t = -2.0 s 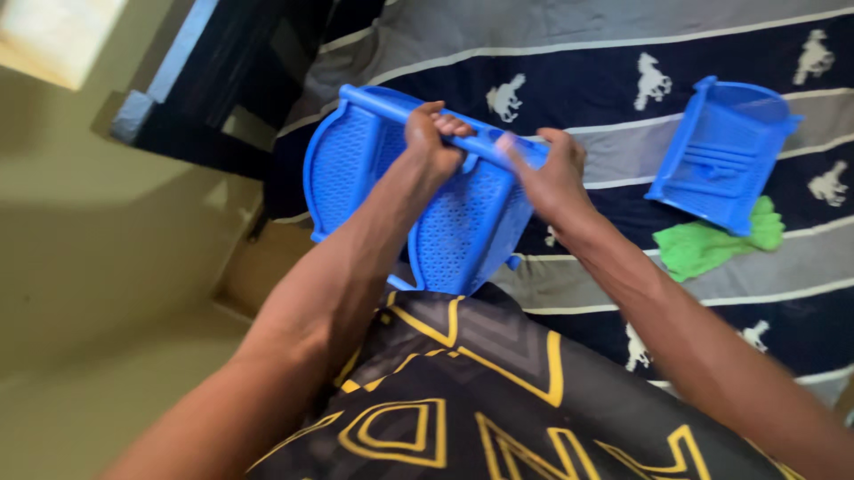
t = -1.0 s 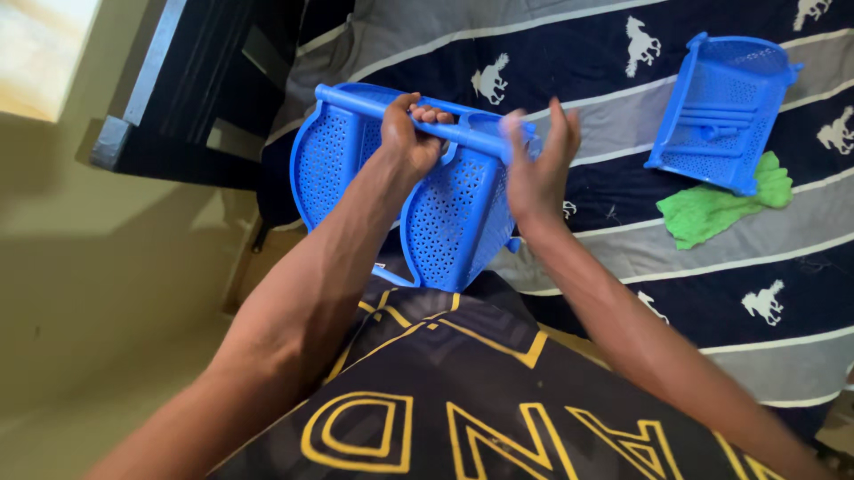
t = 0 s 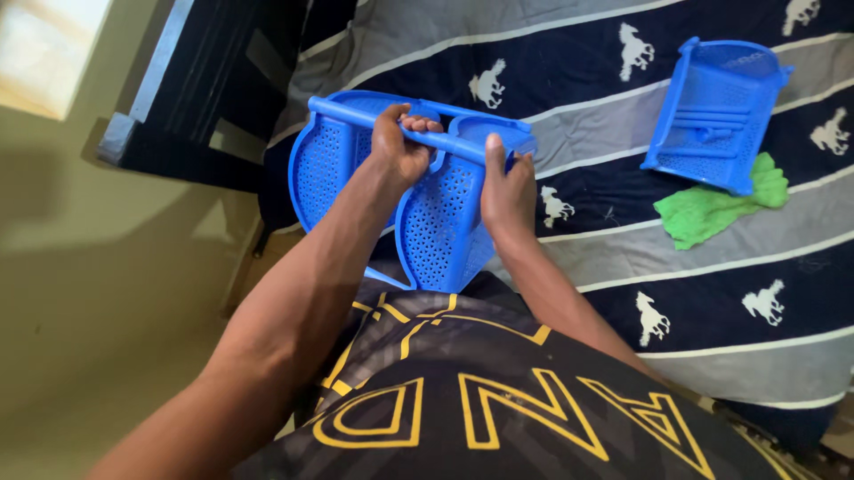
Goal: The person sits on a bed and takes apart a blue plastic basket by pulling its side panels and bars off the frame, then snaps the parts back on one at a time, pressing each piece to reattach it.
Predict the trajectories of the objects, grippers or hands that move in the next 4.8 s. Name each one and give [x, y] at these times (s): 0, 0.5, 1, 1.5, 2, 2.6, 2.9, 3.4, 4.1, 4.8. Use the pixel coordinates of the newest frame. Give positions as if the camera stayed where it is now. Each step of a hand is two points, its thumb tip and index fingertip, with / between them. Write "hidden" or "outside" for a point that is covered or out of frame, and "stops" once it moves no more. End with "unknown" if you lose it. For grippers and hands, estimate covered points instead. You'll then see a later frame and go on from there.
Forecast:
blue plastic rack foot: [475, 152] [485, 145] [491, 141] [497, 138] [498, 137] [494, 138] [495, 138] [500, 136] stops
right hand: [496, 140]/[497, 148] [476, 166]/[526, 107] [496, 143]/[509, 163] [513, 138]/[516, 146] [506, 145]/[519, 131] [503, 140]/[514, 137] [510, 133]/[517, 147] [502, 145]/[521, 124] [498, 146]/[522, 127] [499, 152]/[527, 125]

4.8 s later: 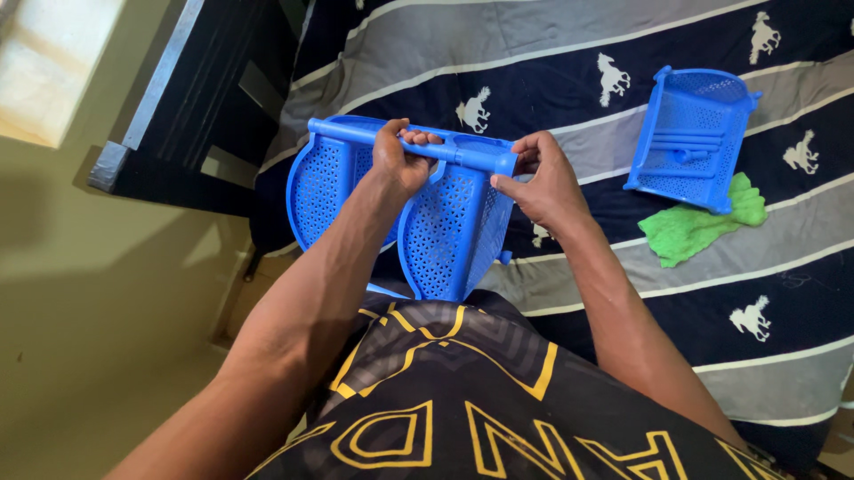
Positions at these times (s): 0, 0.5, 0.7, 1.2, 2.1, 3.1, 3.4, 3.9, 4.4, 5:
blue plastic basket rack: [400, 203] [400, 203] [400, 203] [399, 203] [402, 198] [445, 183] [454, 157] [456, 153] [455, 151] [447, 151]
blue plastic rack foot: [488, 160] [488, 162] [494, 166] [514, 165] [532, 158] [609, 198] [628, 210] [643, 216] [653, 189] [675, 158]
blue plastic rack foot: hidden hidden hidden hidden [463, 296] [520, 278] [532, 245] [536, 230] [540, 234] [532, 232]
left hand: [407, 119]/[400, 135] [406, 119]/[399, 135] [405, 119]/[399, 134] [404, 117]/[401, 133] [454, 178]/[436, 172] [503, 194]/[494, 159] [497, 232]/[511, 186] [489, 242]/[509, 194] [491, 249]/[509, 201] [476, 243]/[500, 199]
right hand: [485, 174]/[512, 149] [494, 169]/[511, 163] [490, 179]/[505, 160] [510, 172]/[522, 153] [513, 181]/[539, 172] [572, 200]/[584, 186] [588, 198]/[584, 200] [630, 208]/[620, 207] [646, 176]/[631, 183] [573, 178]/[566, 178]

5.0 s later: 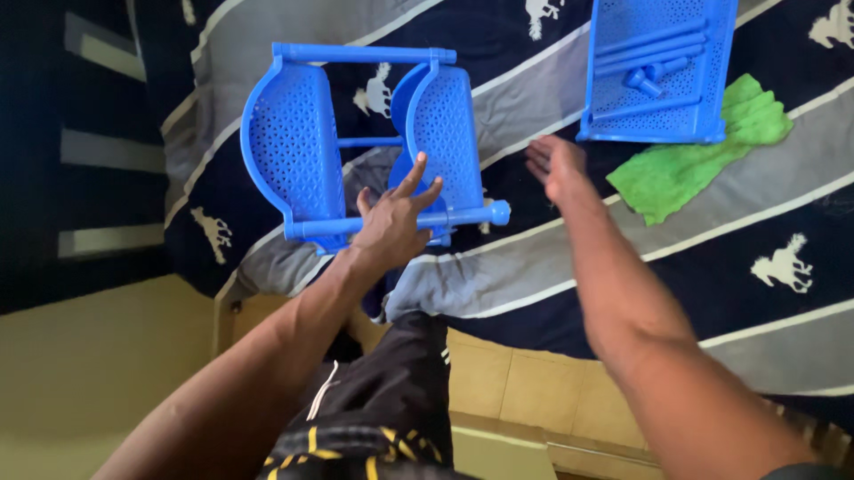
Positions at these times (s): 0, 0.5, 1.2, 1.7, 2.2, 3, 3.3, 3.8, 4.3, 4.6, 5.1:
blue plastic basket rack: [363, 147] [368, 139] [335, 131] [329, 157] [316, 182] [379, 196] [383, 207] [380, 200] [412, 186] [418, 179] [410, 172]
blue plastic rack foot: [486, 213] [488, 200] [462, 131] [422, 131] [391, 101] [425, 120] [416, 152] [397, 200] [427, 240] [440, 215] [430, 190]
left hand: [424, 240]/[441, 183] [434, 221]/[444, 169] [353, 133]/[348, 113] [389, 171]/[383, 159] [395, 170]/[386, 177] [403, 173]/[417, 186] [338, 111]/[385, 149] [344, 84]/[350, 105] [393, 122]/[389, 143] [398, 108]/[392, 129] [388, 89]/[381, 109]
right hand: [541, 128]/[535, 129] [524, 163]/[496, 164] [471, 125]/[463, 119] [412, 119]/[434, 128] [400, 94]/[424, 109] [454, 85]/[424, 134] [443, 134]/[423, 169] [425, 182]/[414, 223] [415, 258]/[435, 274] [427, 236]/[453, 255] [417, 202]/[452, 194]

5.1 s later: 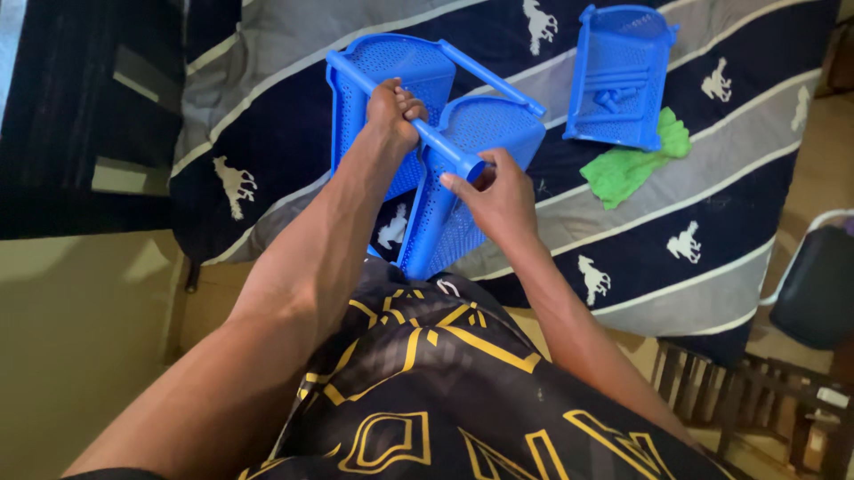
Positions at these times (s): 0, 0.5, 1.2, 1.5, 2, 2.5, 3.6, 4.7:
blue plastic rack foot: [462, 161] [457, 150] [446, 150] [441, 147] [439, 151] [446, 150] [442, 142] [440, 142]
left hand: [399, 74]/[394, 90] [400, 68]/[393, 86] [386, 69]/[380, 88] [389, 69]/[384, 86] [382, 67]/[378, 88] [402, 123]/[419, 142] stops
right hand: [454, 170]/[477, 168] [463, 151]/[483, 152] [451, 156]/[462, 173] [448, 151]/[460, 175] [453, 140]/[455, 179] [434, 169]/[466, 144] [439, 150]/[454, 171] [439, 147]/[462, 153]

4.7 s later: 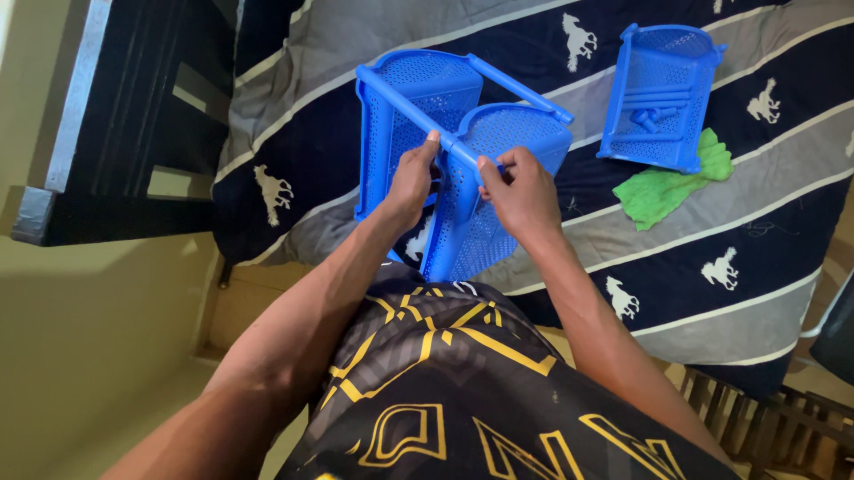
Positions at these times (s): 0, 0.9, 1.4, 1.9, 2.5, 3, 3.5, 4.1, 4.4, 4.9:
blue plastic rack foot: [472, 159] [487, 160] [491, 171] [477, 174] [489, 188] [487, 189] [482, 189] [481, 185] [481, 186] [474, 181]
left hand: [435, 133]/[450, 162] [415, 99]/[423, 105] [413, 84]/[427, 105] [423, 86]/[434, 108] [409, 109]/[424, 130] [399, 103]/[414, 123] stops
right hand: [471, 164]/[494, 169] [472, 172]/[500, 169] [477, 175]/[504, 195] [452, 200]/[477, 144] [538, 160]/[514, 162] [513, 182]/[490, 209] [490, 187]/[495, 204] [477, 198]/[509, 185] [472, 202]/[503, 187] [480, 190]/[497, 198]

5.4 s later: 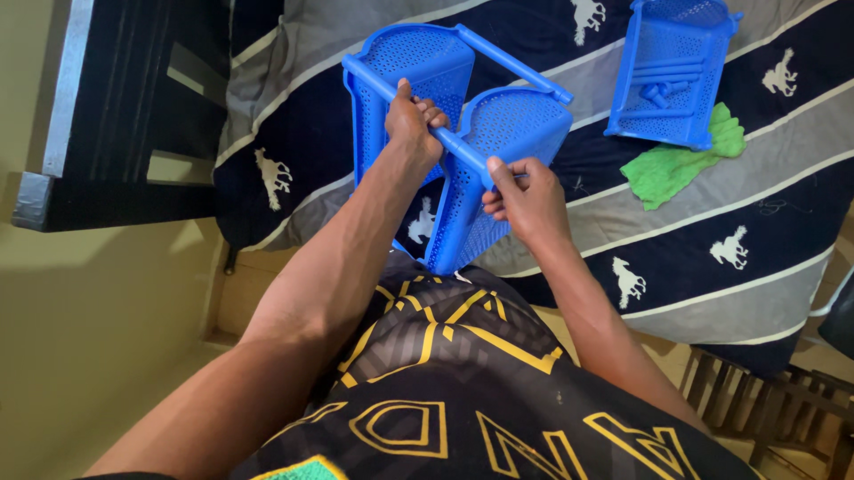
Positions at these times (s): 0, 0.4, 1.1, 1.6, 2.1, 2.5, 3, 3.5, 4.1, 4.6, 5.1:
blue plastic basket rack: [448, 141] [450, 141] [447, 140] [445, 139] [445, 139] [445, 139] [444, 140] [442, 140] [439, 137] [431, 128] [432, 132]
blue plastic rack foot: [479, 163] [486, 162] [478, 159] [479, 159] [473, 158] [474, 158] [481, 161] [508, 159] [521, 139] [550, 123] [605, 136]
left hand: [399, 80]/[413, 100] [401, 78]/[415, 100] [397, 77]/[411, 98] [395, 74]/[408, 95] [391, 75]/[404, 97] [391, 75]/[405, 96] [390, 74]/[405, 96] [388, 72]/[401, 94] [447, 146]/[373, 101] [457, 113]/[395, 40] [474, 137]/[458, 53]
right hand: [488, 163]/[503, 174] [478, 172]/[506, 167] [484, 166]/[508, 167] [470, 175]/[513, 149] [479, 164]/[499, 168] [478, 167]/[506, 161] [471, 172]/[524, 133] [496, 177]/[539, 128] [525, 150]/[509, 156] [547, 143]/[557, 140] [625, 142]/[602, 141]

